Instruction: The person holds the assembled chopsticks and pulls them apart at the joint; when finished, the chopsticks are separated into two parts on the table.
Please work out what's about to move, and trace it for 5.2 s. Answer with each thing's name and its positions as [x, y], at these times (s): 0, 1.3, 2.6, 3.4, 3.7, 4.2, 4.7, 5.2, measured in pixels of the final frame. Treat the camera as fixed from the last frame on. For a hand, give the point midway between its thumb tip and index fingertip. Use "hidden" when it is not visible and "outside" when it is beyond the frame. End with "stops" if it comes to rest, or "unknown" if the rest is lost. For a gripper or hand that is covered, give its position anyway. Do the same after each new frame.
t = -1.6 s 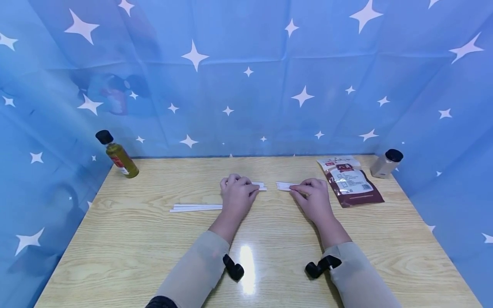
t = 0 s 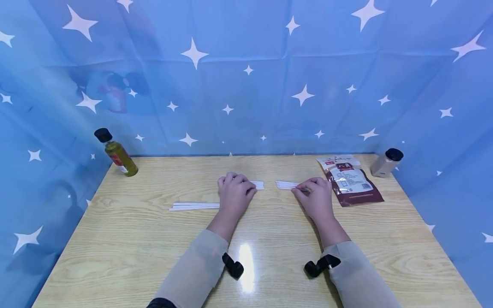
left hand: [261, 187] [255, 199] [199, 204] stops
right hand: [302, 190] [284, 194] [225, 204] [227, 206] [226, 205] [227, 207] [229, 201] [228, 203]

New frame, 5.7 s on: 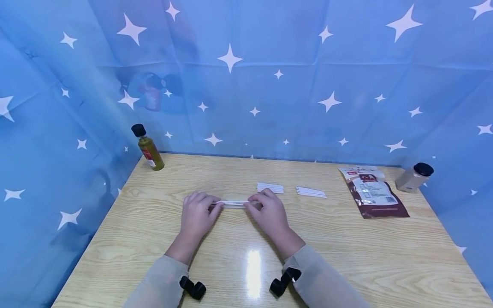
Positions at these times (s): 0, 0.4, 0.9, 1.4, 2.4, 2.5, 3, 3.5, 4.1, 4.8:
white chopstick handle half: [220, 202] [224, 202] [234, 201] [244, 201] [262, 202] [264, 202] [275, 204] stops
white chopstick tip half: [246, 202] [249, 202] [259, 202] [270, 203] [288, 204] [290, 205] [300, 207] [296, 209] stops
left hand: [227, 202] [231, 202] [240, 202] [250, 202] [270, 202] [271, 203] [281, 206] stops
right hand: [252, 203] [256, 203] [266, 204] [275, 204] [295, 206] [297, 207] [307, 209] [302, 210] stops

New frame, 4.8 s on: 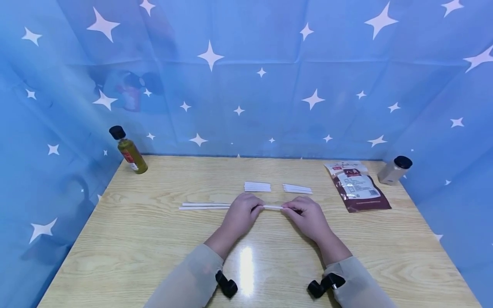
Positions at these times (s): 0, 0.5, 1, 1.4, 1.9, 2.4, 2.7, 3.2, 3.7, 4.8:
white chopstick handle half: [263, 206] [263, 207] [263, 207] [263, 206] [261, 204] [260, 201] [259, 197] [259, 191] stops
white chopstick tip half: [283, 208] [284, 207] [284, 208] [285, 207] [289, 205] [290, 200] [296, 196] [298, 193] stops
left hand: [271, 206] [271, 206] [271, 207] [271, 207] [268, 205] [267, 200] [266, 197] [267, 191] stops
right hand: [289, 209] [289, 208] [289, 209] [290, 207] [296, 205] [297, 201] [303, 197] [304, 194] stops

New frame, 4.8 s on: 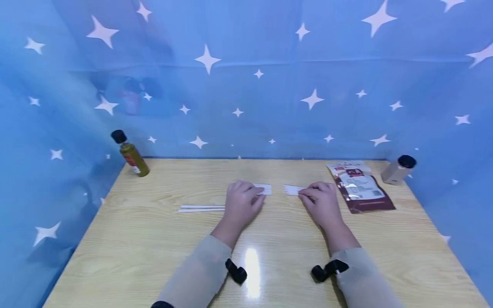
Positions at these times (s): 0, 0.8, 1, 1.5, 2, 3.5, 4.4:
white chopstick handle half: [195, 206] [195, 206] [195, 206] [195, 206] [195, 206] [201, 207] [205, 207]
white chopstick tip half: [220, 206] [220, 206] [220, 206] [220, 206] [220, 206] [225, 207] [230, 207]
left hand: [271, 192] [236, 198] [223, 198] [205, 206] [204, 206] [208, 208] [212, 208]
right hand: [306, 194] [298, 193] [295, 191] [271, 197] [241, 207] [237, 207] [237, 208]

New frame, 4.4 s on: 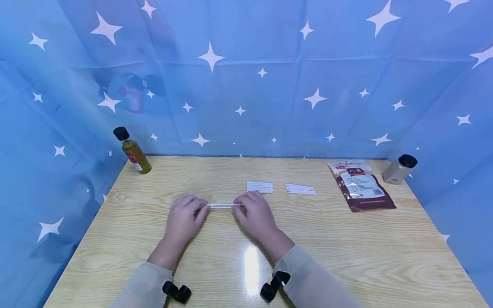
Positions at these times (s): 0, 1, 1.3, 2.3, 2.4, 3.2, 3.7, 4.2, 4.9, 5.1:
white chopstick handle half: [209, 204] [226, 205] [234, 206] [267, 209] [267, 210] [266, 210] [261, 206] [261, 205] [263, 197] [264, 194]
white chopstick tip half: [233, 204] [248, 204] [256, 206] [289, 211] [289, 211] [286, 212] [289, 209] [286, 208] [299, 195] [300, 194]
left hand: [214, 205] [233, 206] [242, 206] [274, 210] [275, 210] [275, 211] [270, 207] [270, 206] [271, 197] [272, 195]
right hand: [239, 206] [253, 206] [261, 207] [291, 213] [291, 213] [288, 213] [293, 209] [290, 209] [304, 196] [305, 195]

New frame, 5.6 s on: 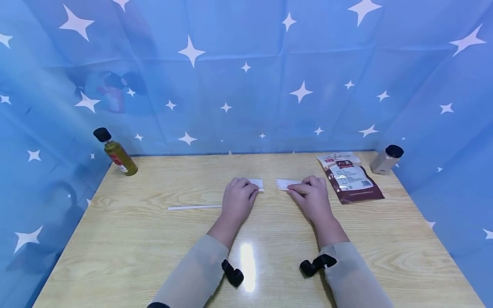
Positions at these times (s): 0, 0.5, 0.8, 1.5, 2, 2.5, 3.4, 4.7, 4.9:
left hand: [264, 190] [264, 190] [263, 189] [266, 194] [265, 198] [255, 202] [219, 205] [196, 211] [198, 211]
right hand: [295, 190] [295, 190] [295, 189] [296, 189] [295, 187] [285, 190] [246, 199] [222, 208] [222, 208]

